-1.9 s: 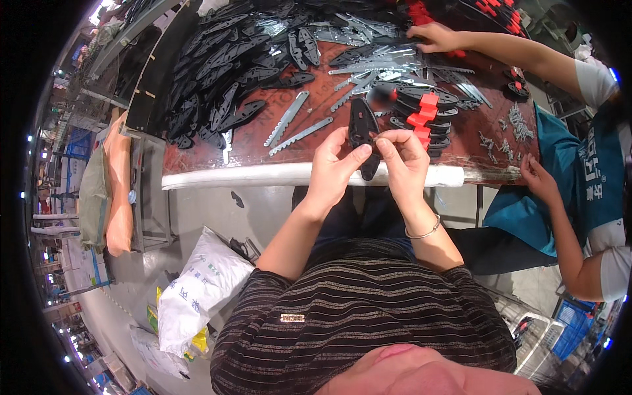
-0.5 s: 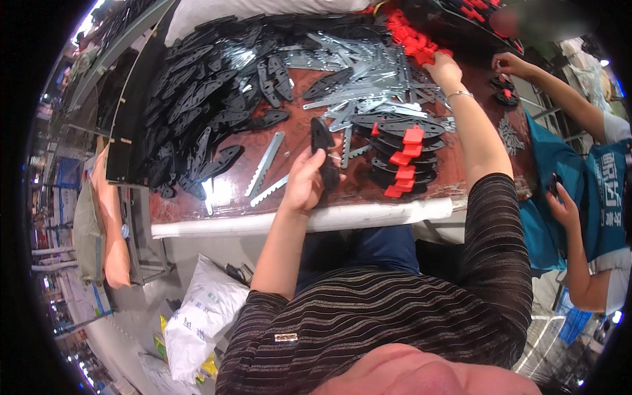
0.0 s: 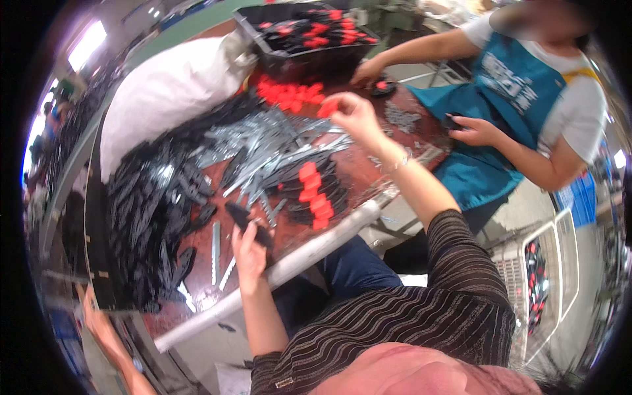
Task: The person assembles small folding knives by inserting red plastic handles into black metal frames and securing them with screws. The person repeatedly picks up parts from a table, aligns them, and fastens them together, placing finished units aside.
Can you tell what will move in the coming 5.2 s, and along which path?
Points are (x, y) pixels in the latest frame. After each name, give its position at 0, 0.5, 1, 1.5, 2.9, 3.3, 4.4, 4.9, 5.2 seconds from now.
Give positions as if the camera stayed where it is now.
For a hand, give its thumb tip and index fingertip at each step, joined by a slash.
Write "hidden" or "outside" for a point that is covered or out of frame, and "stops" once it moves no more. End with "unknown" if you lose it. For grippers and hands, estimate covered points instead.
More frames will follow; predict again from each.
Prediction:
black oval plastic frame: (249, 225) (288, 245) (285, 247) (289, 245) (306, 254) (303, 257) (296, 256) stops
red plastic clip: (328, 109) (312, 245) (316, 250) (316, 244) (327, 251) (325, 255) (324, 251) (321, 255) (316, 247)
small metal spring: (275, 228) (287, 235) (301, 243) (305, 243) hidden hidden (306, 254) (302, 257) (302, 250)
left hand: (251, 224)/(251, 211) (299, 246)/(297, 236) (297, 248)/(293, 239) (301, 248)/(297, 240) (309, 253)/(314, 250) (306, 255)/(312, 255) (307, 259)/(303, 253) (300, 261)/(300, 255) (305, 259)/(297, 246)
right hand: (329, 116)/(326, 105) (336, 250)/(326, 248) (337, 257)/(328, 252) (334, 257)/(324, 250) (337, 260)/(327, 255) (335, 263)/(324, 260) (321, 257)/(314, 247) (315, 259)/(312, 248) (314, 252)/(309, 247)

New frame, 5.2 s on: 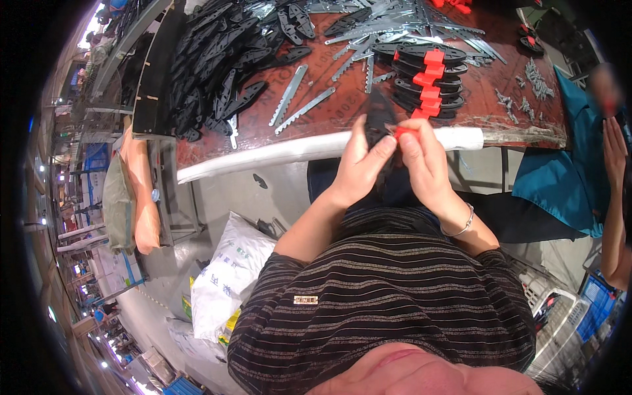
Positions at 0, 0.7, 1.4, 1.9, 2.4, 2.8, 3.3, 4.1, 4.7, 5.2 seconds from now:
black oval plastic frame: (380, 131) (400, 124) (430, 107) (434, 49) (419, 43) stops
red plastic clip: (406, 134) (415, 142) (427, 122) (433, 53) (420, 38) stops
small metal spring: hidden hidden hidden hidden hidden hidden hidden (341, 130) (340, 111) (339, 97)
left hand: (391, 138)/(388, 120) (414, 149)/(404, 109) (417, 118)/(415, 95) (422, 43)/(422, 38) (295, 69)/(286, 57) (236, 116)/(209, 111) (278, 113)/(257, 96) (346, 130)/(342, 120) (335, 106)/(339, 107) (333, 102)/(331, 100)
right hand: (404, 136)/(400, 129) (422, 102)/(400, 78) (461, 110)/(463, 90) (461, 126)/(472, 113) (458, 134)/(461, 122) (499, 105)/(511, 92) (499, 89)/(500, 77) (347, 115)/(356, 121) (343, 107)/(350, 109) (350, 96)/(354, 95)

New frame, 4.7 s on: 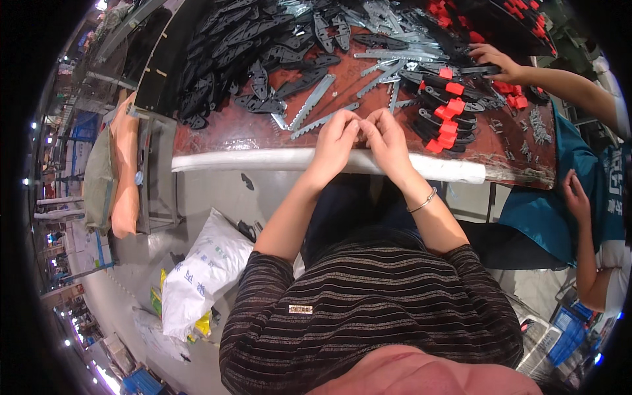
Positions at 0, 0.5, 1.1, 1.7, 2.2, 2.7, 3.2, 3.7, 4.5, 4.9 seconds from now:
black oval plastic frame: hidden hidden hidden hidden hidden hidden hidden (288, 66) (391, 131) (411, 137)
small metal spring: (360, 127) (360, 113) (362, 116) (364, 119) (366, 115) (366, 118) (368, 120) (379, 124) (400, 134) (417, 141)
left hand: (356, 122)/(358, 123) (354, 117)/(352, 115) (361, 117)/(360, 135) (361, 111)/(358, 126) (361, 108)/(362, 109) (361, 116)/(361, 116) (311, 88)/(305, 74) (300, 74)/(295, 64) (393, 130)/(393, 118) (412, 136)/(414, 125)
right hand: (363, 124)/(368, 126) (371, 114)/(374, 114) (371, 121)/(371, 125) (372, 122)/(372, 122) (374, 117)/(373, 117) (371, 120)/(369, 121) (372, 120)/(371, 120) (361, 116)/(362, 118) (405, 138)/(405, 136) (420, 147)/(424, 143)

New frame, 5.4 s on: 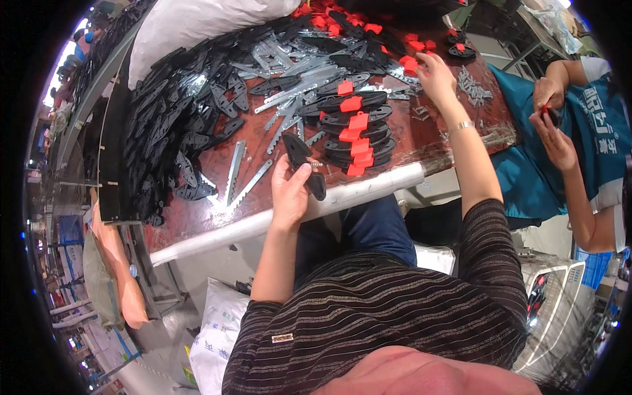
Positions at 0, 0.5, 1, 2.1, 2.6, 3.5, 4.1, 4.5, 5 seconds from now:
black oval plastic frame: (304, 167) (307, 162) (322, 187) (344, 192) (340, 213) (343, 224) (354, 232) (329, 211) (345, 194)
red plastic clip: hidden (433, 62) (365, 175) (379, 196) (368, 218) (372, 225) (382, 238) (356, 210) (366, 197)
small metal spring: (315, 165) (318, 160) (335, 187) (359, 188) hidden hidden hidden (340, 210) (354, 194)
left hand: (308, 165)/(305, 155) (310, 162)/(305, 155) (324, 182)/(322, 176) (354, 193)/(349, 176) (353, 217)/(353, 201) (356, 229)/(351, 212) (367, 244)/(362, 226) (341, 219)/(337, 208) (357, 204)/(352, 186)
right hand: (417, 69)/(420, 57) (426, 65)/(427, 58) (363, 180)/(364, 171) (384, 198)/(379, 195) (377, 222)/(376, 218) (370, 236)/(371, 215) (381, 244)/(386, 228) (355, 213)/(356, 202) (367, 197)/(368, 187)

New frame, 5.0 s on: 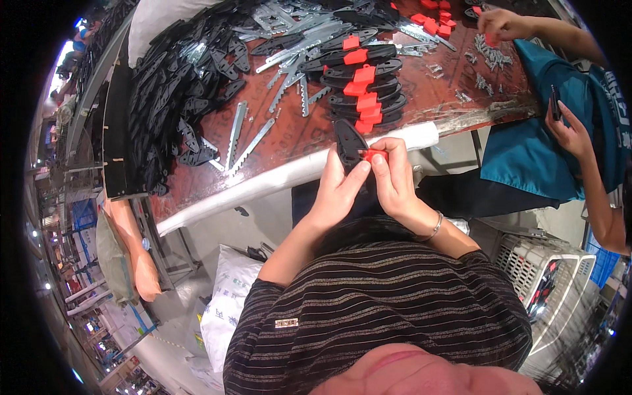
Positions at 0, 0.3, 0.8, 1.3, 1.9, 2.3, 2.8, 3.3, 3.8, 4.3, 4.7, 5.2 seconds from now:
black oval plastic frame: (353, 153) (363, 160) (385, 169) (393, 144) (355, 37) stops
red plastic clip: (374, 156) (384, 166) (388, 177) (398, 151) (357, 38) stops
black oval plastic frame: hidden hidden hidden hidden hidden hidden hidden hidden (191, 104) (292, 135) (311, 143) (335, 143)
small metal spring: hidden hidden hidden hidden hidden hidden hidden hidden (311, 158) (322, 142) (326, 145) (349, 151)
left hand: (365, 164)/(360, 144) (375, 170)/(374, 152) (390, 183)/(381, 142) (357, 168)/(343, 129) (347, 378)/(427, 372) (380, 358)/(400, 353) (362, 378)/(410, 367) (202, 121)/(203, 96) (187, 110)/(187, 92) (284, 140)/(297, 137) (306, 150)/(317, 146) (329, 159)/(334, 151)
right hand: (375, 156)/(376, 146) (408, 142)/(404, 107) (400, 139)/(387, 141) (410, 117)/(406, 111) (405, 32)/(409, 28) (441, 87)/(444, 81) (301, 128)/(299, 126) (314, 171)/(305, 160) (305, 166)/(308, 160) (322, 143)/(323, 136) (329, 148)/(328, 143) (338, 166)/(340, 152)

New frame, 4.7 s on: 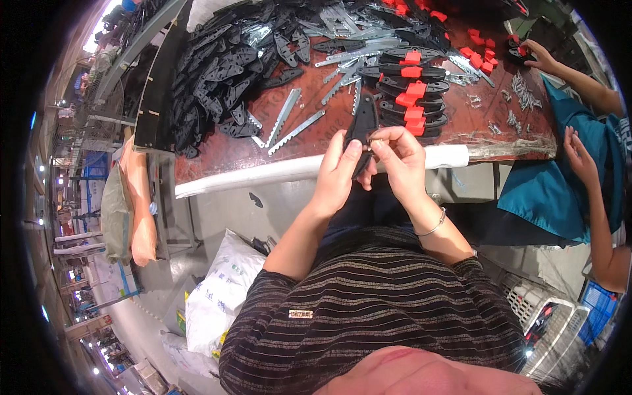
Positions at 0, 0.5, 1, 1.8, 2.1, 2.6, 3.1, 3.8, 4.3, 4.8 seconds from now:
black oval plastic frame: (360, 136) (383, 141) (359, 149) (326, 124) (370, 131) (383, 145) (398, 152) (413, 153) (424, 149) (387, 55)
red plastic clip: hidden hidden hidden (478, 56) (427, 138) (418, 156) (430, 165) (430, 172) (424, 160) (391, 69)
small metal spring: (373, 141) (394, 150) (371, 150) (336, 124) (382, 132) (399, 146) (413, 153) hidden hidden hidden
left hand: (356, 141)/(364, 141) (375, 153)/(379, 149) (356, 150)/(365, 143) (325, 126)/(330, 115) (373, 134)/(375, 123) (397, 150)/(392, 135) (411, 159)/(404, 142) (418, 166)/(416, 134) (419, 170)/(420, 129) (391, 73)/(382, 47)
right hand: (376, 144)/(376, 141) (381, 162)/(385, 150) (390, 155)/(378, 138) (475, 57)/(482, 43) (423, 142)/(424, 127) (414, 157)/(415, 145) (422, 162)/(436, 139) (446, 128)/(420, 98) (444, 121)/(428, 122) (463, 126)/(470, 116)

